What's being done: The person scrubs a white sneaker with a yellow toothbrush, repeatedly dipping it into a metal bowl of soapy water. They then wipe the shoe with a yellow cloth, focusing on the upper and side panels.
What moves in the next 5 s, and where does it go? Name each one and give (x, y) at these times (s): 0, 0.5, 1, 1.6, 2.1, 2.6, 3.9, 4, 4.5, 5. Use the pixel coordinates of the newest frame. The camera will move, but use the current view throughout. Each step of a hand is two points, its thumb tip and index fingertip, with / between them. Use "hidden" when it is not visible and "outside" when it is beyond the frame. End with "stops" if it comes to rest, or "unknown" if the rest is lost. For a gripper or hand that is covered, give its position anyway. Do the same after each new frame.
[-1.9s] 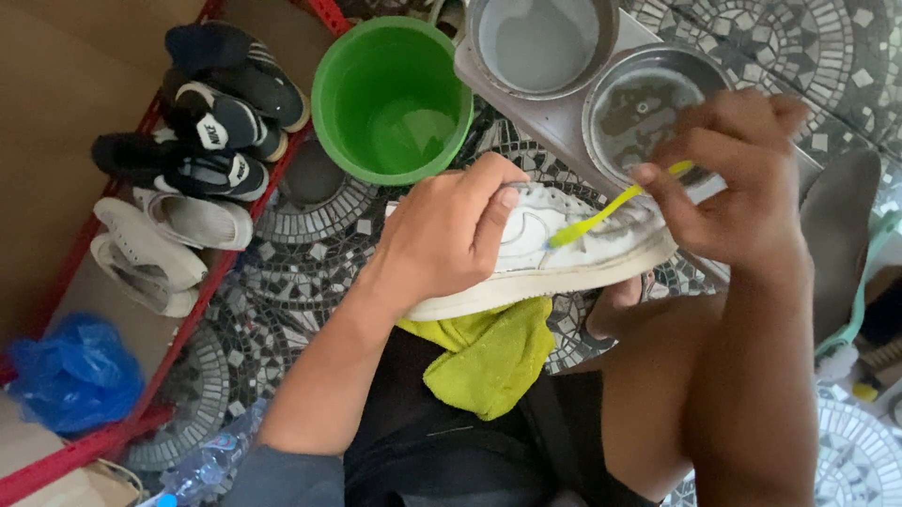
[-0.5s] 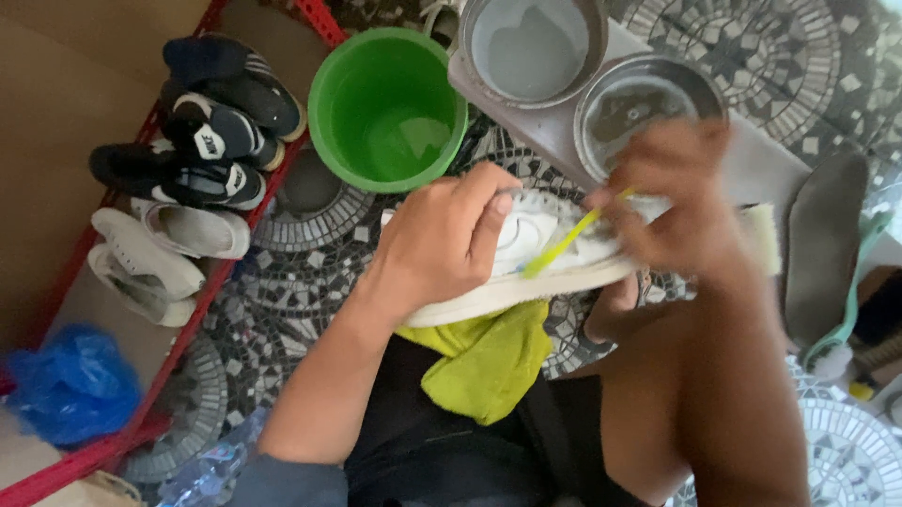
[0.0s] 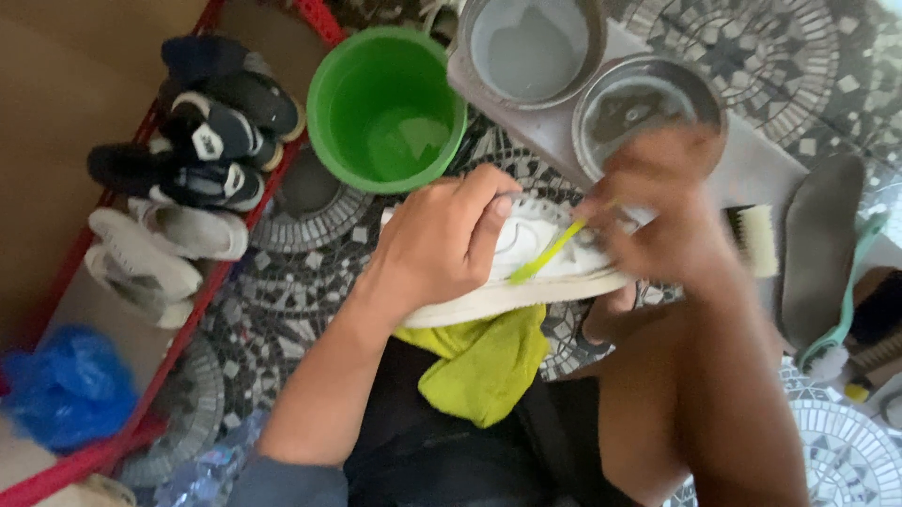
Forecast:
white Nike sneaker: (533, 259) (522, 249) (524, 255) (520, 248) (521, 240) (525, 238) (532, 236) (531, 235) (516, 239) (456, 254)
yellow toothbrush: (564, 239) (585, 213) (534, 234) (550, 233) (610, 214) (591, 216) (678, 183) (669, 186) (766, 120) (622, 148)
left hand: (503, 205)/(507, 198) (492, 188)/(497, 182) (496, 189)/(500, 182) (493, 189)/(496, 181) (476, 188)/(481, 178) (474, 186)/(479, 178) (478, 189)/(481, 177) (479, 189)/(484, 177) (439, 226)/(450, 203) (424, 303)/(422, 270)
right hand: (596, 204)/(584, 216) (598, 186)/(622, 189) (542, 210)/(565, 214) (560, 200)/(591, 216) (635, 180)/(666, 197) (620, 188)/(639, 202) (699, 146)/(729, 175) (691, 155)/(718, 178) (804, 116)/(744, 131) (615, 168)/(597, 155)

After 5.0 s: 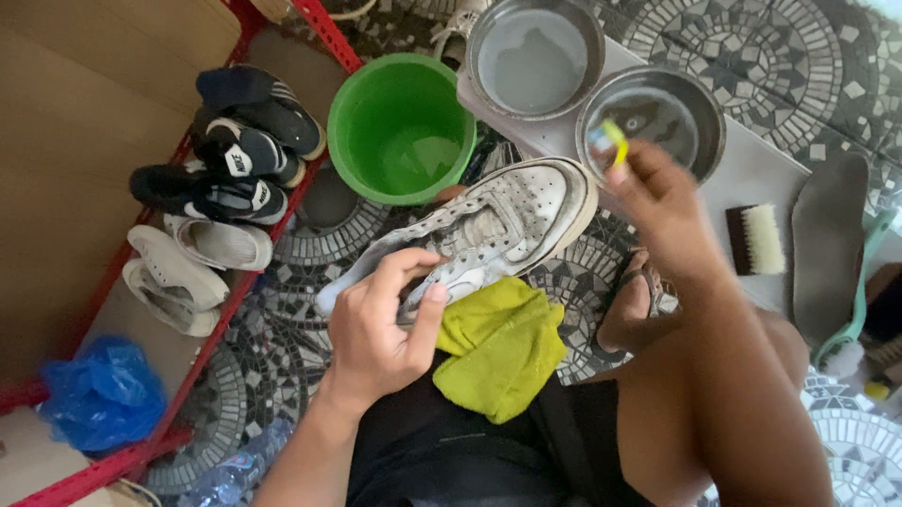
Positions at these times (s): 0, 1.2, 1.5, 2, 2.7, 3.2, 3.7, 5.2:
white Nike sneaker: (465, 242) (477, 266) (481, 267) (481, 265) (489, 259) stops
yellow toothbrush: (617, 148) (722, 168) (738, 173) (603, 242) (581, 262) (634, 218) (585, 253) (586, 242)
left hand: (437, 286)/(435, 257) (418, 255)/(428, 243) (420, 261)/(433, 247) (429, 265)/(437, 251) (451, 263)/(457, 248) (449, 253)/(455, 241) (453, 252)/(461, 241) (459, 255)/(468, 243)
right hand: (611, 166)/(595, 156) (741, 167)/(741, 169) (762, 175)/(762, 180) (616, 217)/(630, 224) (600, 262)/(617, 250) (656, 185)/(680, 196) (600, 226)/(620, 233) (604, 211)/(624, 223)

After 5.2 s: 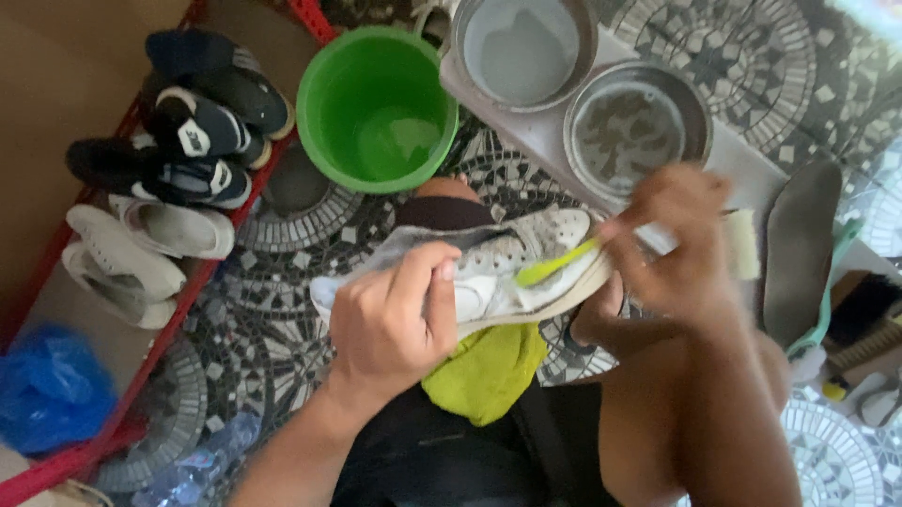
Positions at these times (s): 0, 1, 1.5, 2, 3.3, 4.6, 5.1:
white Nike sneaker: (476, 276) (472, 282) (468, 290) (473, 287) (471, 298) (468, 292) (479, 276)
yellow toothbrush: (578, 252) (546, 273) (515, 267) (520, 257) (508, 272) (480, 252) (692, 128)
left hand: (443, 267)/(454, 252) (435, 256)/(448, 244) (423, 253)/(455, 239) (419, 236)/(410, 229) (411, 258)/(437, 227) (440, 295)/(427, 210) (423, 292)/(401, 215)
right hand: (599, 221)/(618, 233) (566, 247)/(597, 256) (546, 240)/(582, 250) (553, 226)/(594, 230) (537, 231)/(565, 255) (521, 216)/(543, 233) (720, 132)/(731, 148)

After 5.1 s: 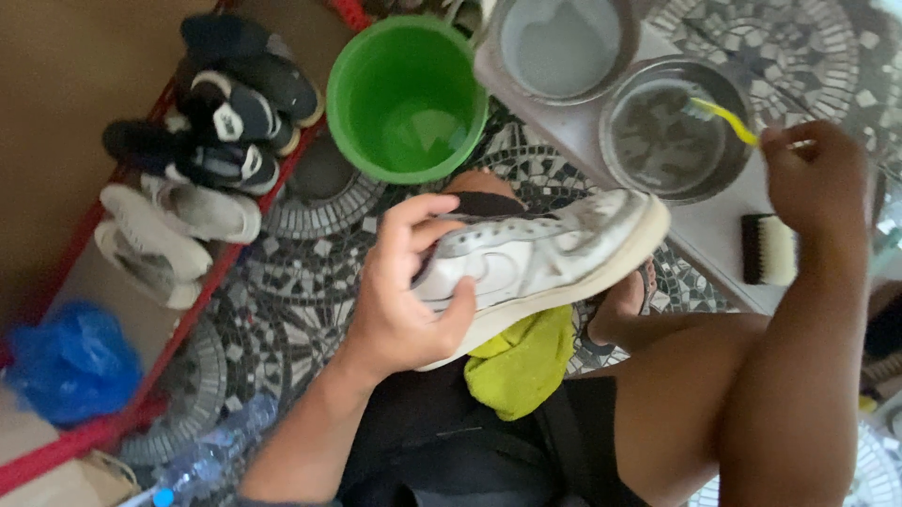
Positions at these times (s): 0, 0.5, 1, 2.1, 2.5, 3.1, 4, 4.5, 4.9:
white Nike sneaker: (524, 265) (517, 272) (476, 277) (447, 229) (440, 228) (457, 228) (464, 219) (449, 236) (463, 234)
yellow toothbrush: (737, 125) (715, 162) (710, 147) stops
yellow cloth: (521, 362) (521, 362) (498, 370) (384, 353) (484, 332) (453, 329) (440, 327) (421, 411) (488, 321)
left hand: (467, 279)/(448, 201) (452, 288)/(419, 210) (390, 267)/(379, 222) (354, 286)/(340, 248) (363, 278)/(338, 234) (378, 292)/(347, 263) (389, 292)/(355, 247) (384, 296)/(351, 227) (411, 305)/(400, 230)
right hand: (766, 131)/(775, 148) (723, 179)/(731, 153) (490, 359)/(520, 301) (422, 381)/(390, 341) (513, 339)/(547, 295) (462, 340)/(467, 305) (429, 346)/(433, 310) (439, 421)/(417, 392) (515, 340)/(525, 307)

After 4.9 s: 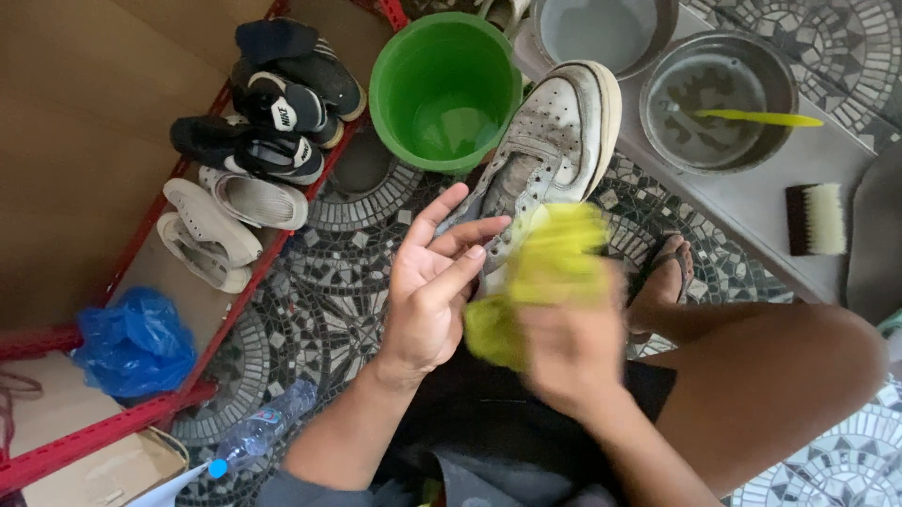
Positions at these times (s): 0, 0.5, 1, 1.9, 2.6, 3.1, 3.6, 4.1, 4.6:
white Nike sneaker: (524, 190) (504, 191) (492, 188) (524, 195) (526, 232) (560, 278) (534, 315) (510, 329) (427, 272)
yellow cloth: (543, 279) (472, 321) (516, 380) (660, 271) (633, 164) (674, 158) (598, 207) (642, 227) (558, 206)
left hand: (477, 256)/(463, 191) (432, 223)/(416, 188) (422, 215)/(408, 182) (470, 258)/(457, 221) (569, 337)/(580, 307) (527, 241)/(549, 182) (532, 170)/(599, 179) (483, 234)/(532, 186) (343, 146)/(345, 27)
right hand: (562, 309)/(571, 276) (459, 354)/(438, 317) (531, 362)/(510, 343) (665, 295)/(687, 254) (668, 134)/(629, 133) (687, 177)/(651, 148) (640, 199)/(594, 194) (729, 164)/(654, 166) (580, 230)/(564, 204)

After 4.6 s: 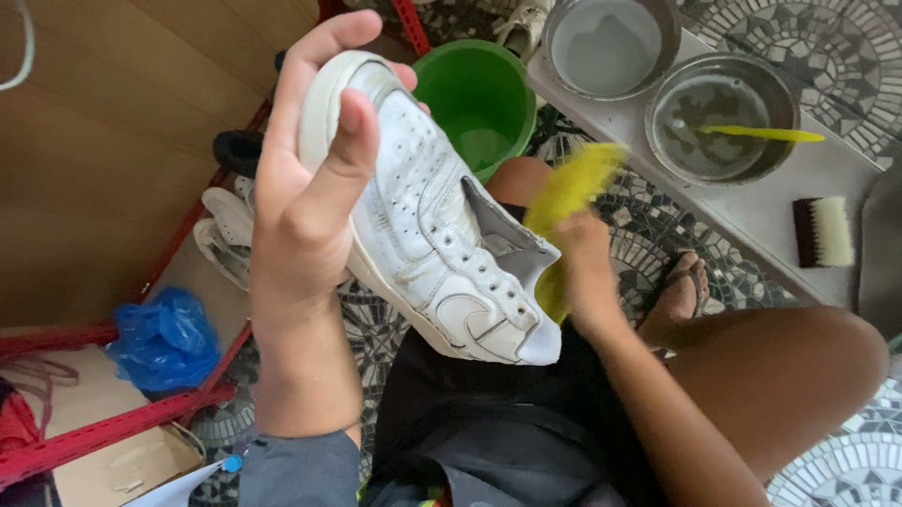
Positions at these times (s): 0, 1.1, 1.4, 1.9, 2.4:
white Nike sneaker: (430, 225) (420, 228) (393, 203) (432, 206) (502, 205)
yellow cloth: (564, 211) (523, 148) (537, 123) (536, 189) (560, 201)
left hand: (366, 107)/(371, 30) (348, 95)/(362, 27) (305, 71)/(329, 20) (348, 52)/(350, 15) (469, 62)/(458, 59)
right hand: (581, 228)/(566, 205) (541, 131)/(547, 102) (554, 115)/(559, 92) (559, 234)/(573, 185) (610, 296)/(614, 285)

